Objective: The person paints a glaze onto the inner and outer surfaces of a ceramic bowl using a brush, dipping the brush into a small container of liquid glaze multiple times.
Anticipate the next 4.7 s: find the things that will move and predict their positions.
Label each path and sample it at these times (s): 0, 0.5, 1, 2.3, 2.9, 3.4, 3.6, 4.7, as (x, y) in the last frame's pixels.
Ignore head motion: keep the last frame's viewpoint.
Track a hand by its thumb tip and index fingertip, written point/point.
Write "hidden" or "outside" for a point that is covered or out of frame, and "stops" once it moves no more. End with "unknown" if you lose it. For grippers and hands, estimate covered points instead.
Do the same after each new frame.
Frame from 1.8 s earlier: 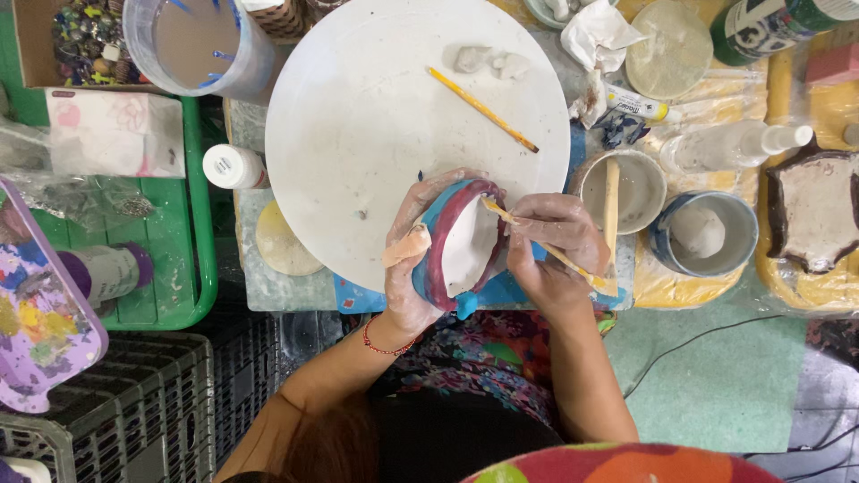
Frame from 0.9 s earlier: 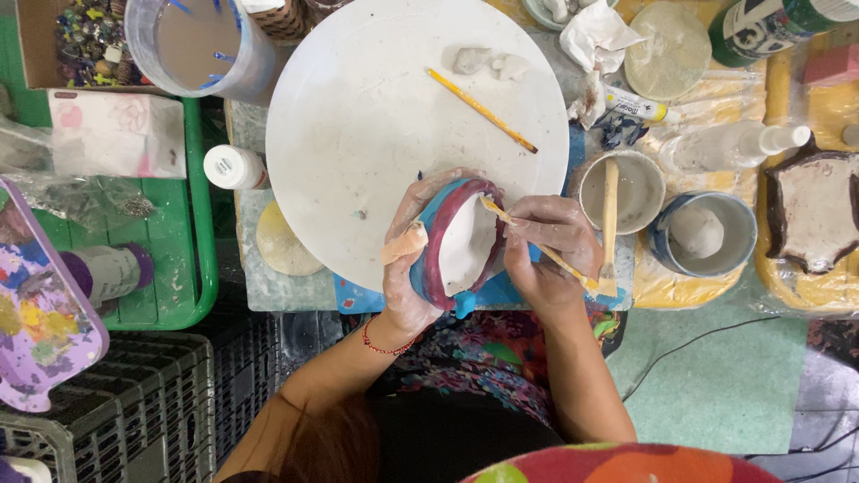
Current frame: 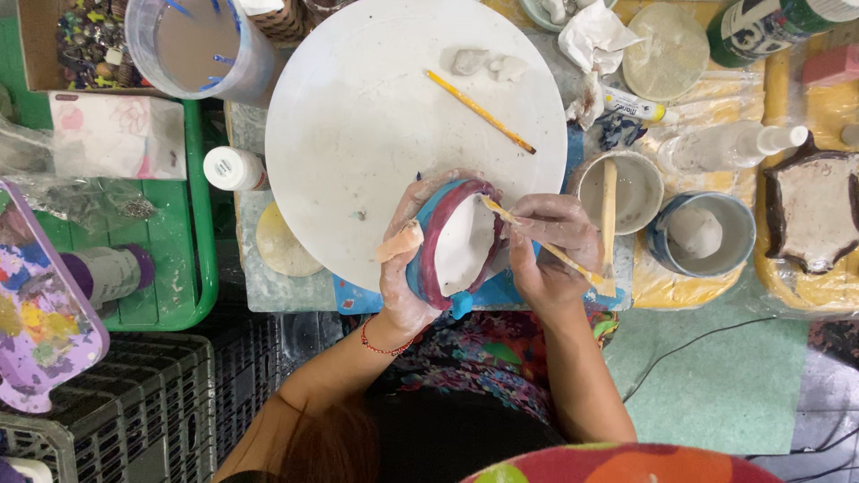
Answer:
thin wooden sculpting tool: (545, 244) (595, 311) (518, 255) (525, 260) (650, 168) (616, 224) (534, 237) (544, 266)
left hand: (407, 233)/(455, 172) (418, 245)/(458, 179) (421, 244)/(456, 179) (421, 247)/(457, 179) (397, 236)/(450, 174) (402, 249)/(449, 178) (424, 253)/(448, 189) (392, 237)/(448, 179)
right hand: (511, 220)/(518, 219) (571, 259)/(546, 267) (493, 202)/(508, 199) (496, 200)/(511, 200) (614, 159)/(626, 163) (594, 192)/(604, 187) (491, 233)/(517, 213) (522, 249)/(517, 255)

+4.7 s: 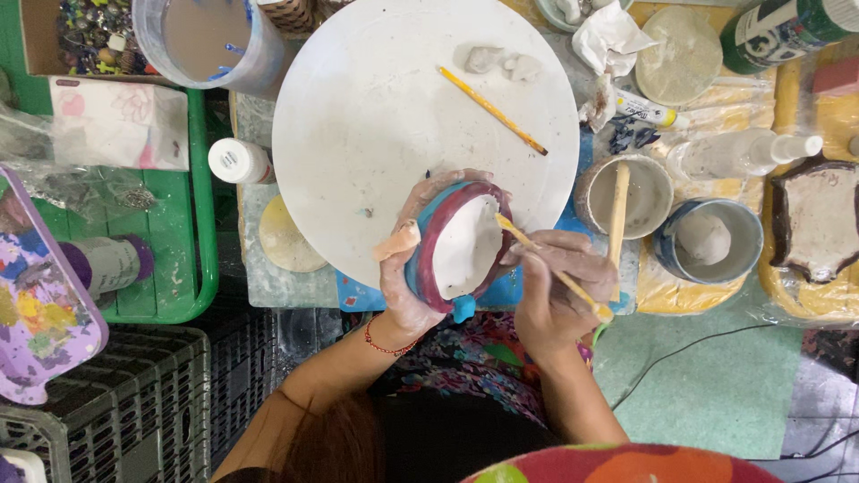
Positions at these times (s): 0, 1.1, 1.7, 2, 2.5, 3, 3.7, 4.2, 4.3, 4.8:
ceramic bowl with purple rim and blue sides: (459, 247) (459, 246) (458, 251) (456, 249) (444, 244) (436, 248) (430, 242) (432, 248) (435, 247) (441, 253)
thin wooden sculpting tool: (553, 267) (543, 268) (544, 274) (555, 263) (538, 314) (498, 366) (483, 359) (498, 366) (503, 364) (512, 368)
left hand: (403, 234)/(459, 176) (401, 229)/(461, 174) (396, 234)/(458, 182) (395, 229)/(465, 179) (357, 225)/(439, 168) (361, 237)/(422, 168) (360, 264)/(417, 188) (363, 253)/(415, 186) (363, 250)/(415, 184) (372, 258)/(429, 194)
right hand: (532, 250)/(526, 255) (517, 241)/(535, 242) (516, 254)/(522, 255) (531, 242)/(557, 239) (514, 299)/(510, 295) (477, 339)/(477, 342) (468, 330)/(477, 338) (472, 341)/(482, 342) (472, 341)/(488, 339) (481, 339)/(491, 341)

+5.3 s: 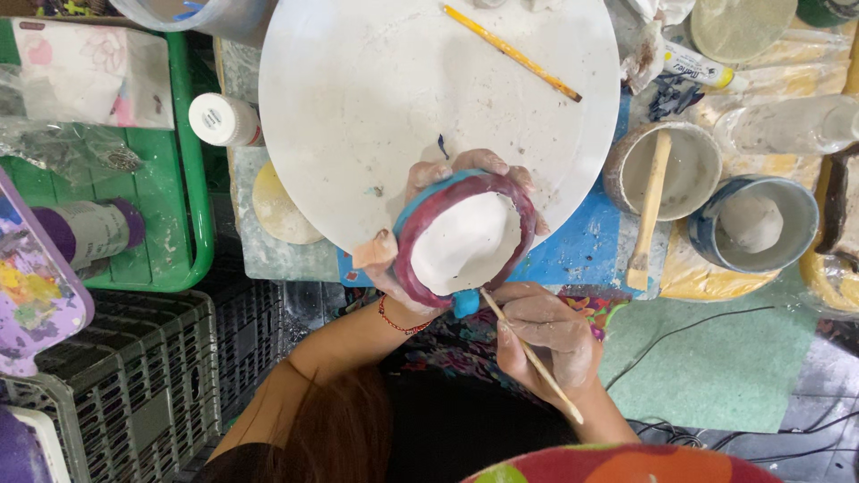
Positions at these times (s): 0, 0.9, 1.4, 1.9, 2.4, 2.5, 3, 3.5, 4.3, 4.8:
ceramic bowl with purple rim and blue sides: (464, 239) (451, 220) (446, 212) (447, 205) (448, 207) (448, 207) (467, 222) (475, 230) (474, 232) (472, 251)
thin wooden sculpting tool: (530, 354) (513, 339) (505, 328) (501, 320) (505, 324) (505, 324) (574, 366) (590, 353) (600, 342) (597, 338)
left hand: (383, 252)/(452, 184) (357, 242)/(424, 157) (354, 289)/(425, 205) (362, 289)/(434, 215) (366, 280)/(436, 213) (368, 276)/(437, 209) (373, 219)/(427, 164) (395, 204)/(450, 158) (417, 200)/(474, 169) (451, 228)/(473, 181)
right hand: (499, 324)/(521, 322) (493, 314)/(496, 313) (489, 311)/(499, 306) (480, 298)/(495, 300) (484, 297)/(506, 306) (481, 296)/(505, 308) (522, 291)/(532, 278) (499, 296)/(522, 279) (524, 278)/(537, 275) (522, 284)/(538, 280)

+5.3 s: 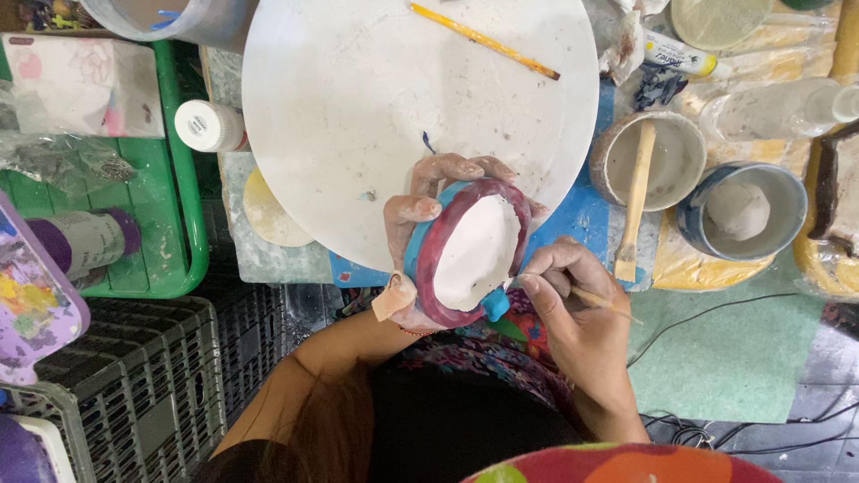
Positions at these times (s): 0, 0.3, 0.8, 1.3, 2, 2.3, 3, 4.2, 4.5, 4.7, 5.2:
ceramic bowl with purple rim and blue sides: (468, 251) (468, 248) (467, 240) (479, 240) (489, 245) (492, 246) (483, 240) (463, 215) (444, 210) (436, 182) (461, 178)
thin wooden sculpting tool: (599, 301) (607, 292) (600, 309) (585, 356) (567, 342) (581, 335) (606, 321) (654, 299) (597, 338) (574, 351) (561, 354)
left hand: (426, 280)/(440, 205) (420, 271)/(433, 202) (389, 270)/(433, 195) (418, 257)/(457, 191) (456, 267)/(477, 204) (456, 268)/(478, 203) (420, 261)/(468, 188) (388, 198)/(456, 140) (386, 163)/(455, 109) (356, 159)/(425, 99) (375, 144)/(458, 112)
right hand: (528, 280)/(532, 270) (535, 270)/(542, 262) (527, 272)/(539, 268) (519, 287)/(530, 268) (531, 284)/(542, 269) (539, 276)/(550, 262) (529, 273)/(552, 249) (575, 244)/(593, 230) (521, 285)/(541, 264) (510, 276)/(522, 268) (487, 262)/(513, 258)

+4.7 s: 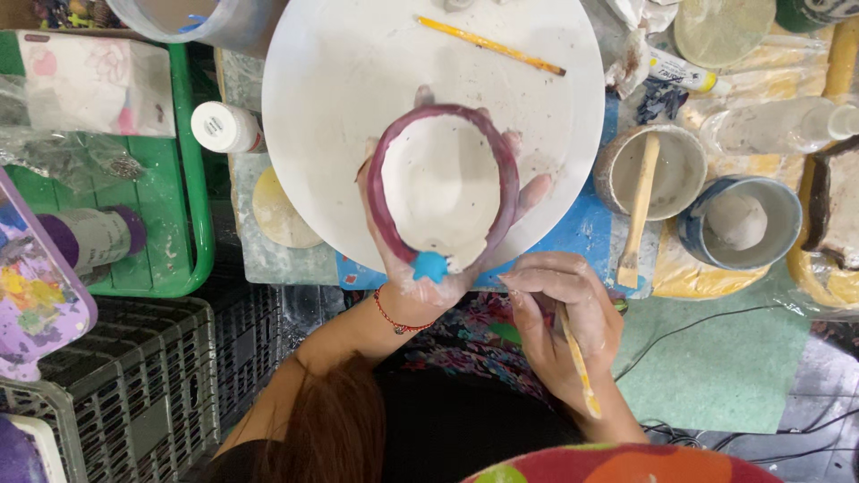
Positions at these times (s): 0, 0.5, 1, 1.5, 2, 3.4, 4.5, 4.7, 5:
ceramic bowl with purple rim and blue sides: (442, 188) (468, 184) (481, 189) (483, 192) (481, 193) (490, 192) (463, 181) (467, 189) (471, 182)
thin wooden sculpting tool: (576, 356) (565, 358) (567, 368) (552, 366) (579, 367) (761, 245) (636, 368) (553, 329) (542, 305)
left hand: (363, 163)/(433, 106) (383, 149)/(465, 120) (394, 155)/(454, 125) (400, 157)/(454, 130) (397, 162)/(454, 131) (409, 157)/(478, 113) (382, 165)/(469, 123) (389, 183)/(457, 140) (384, 177)/(470, 120)
right hand: (512, 281)/(525, 274) (491, 267)/(518, 264) (502, 279)/(513, 265) (512, 292)/(514, 270) (511, 286)/(522, 274) (720, 173)/(721, 171) (674, 388)/(603, 314) (525, 320)/(544, 302) (545, 308)/(546, 286)

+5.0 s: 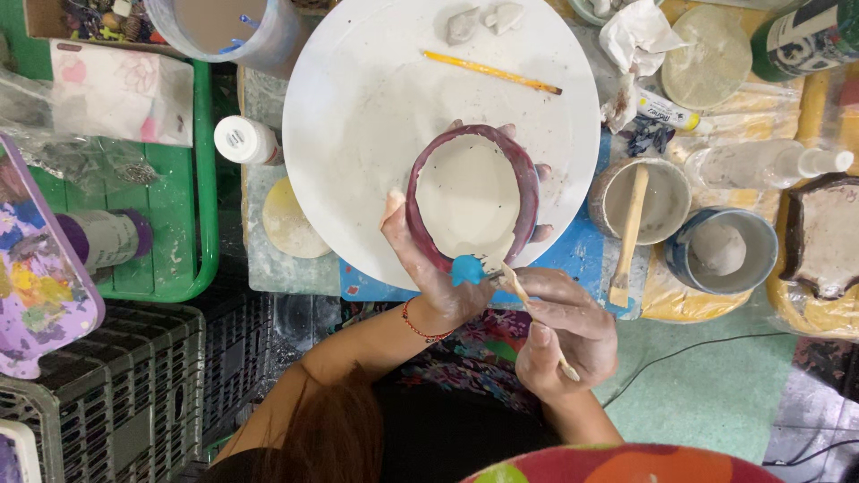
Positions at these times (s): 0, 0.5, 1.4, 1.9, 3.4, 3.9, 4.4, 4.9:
thin wooden sculpting tool: (537, 319) (558, 295) (687, 291) (706, 246) (524, 301) (519, 286) (524, 287) (531, 278)
left hand: (390, 193)/(471, 144) (397, 202)/(473, 156) (396, 200)/(463, 146) (396, 202)/(462, 140) (403, 219)/(448, 184) (420, 220)/(474, 172) (418, 230)/(464, 185) (421, 228)/(466, 189)
right hand: (540, 321)/(540, 301) (547, 294)/(575, 298) (685, 298)/(687, 292) (689, 234)/(698, 233) (528, 297)/(547, 300) (519, 286)/(537, 290) (526, 282)/(545, 288) (530, 278)/(547, 278)

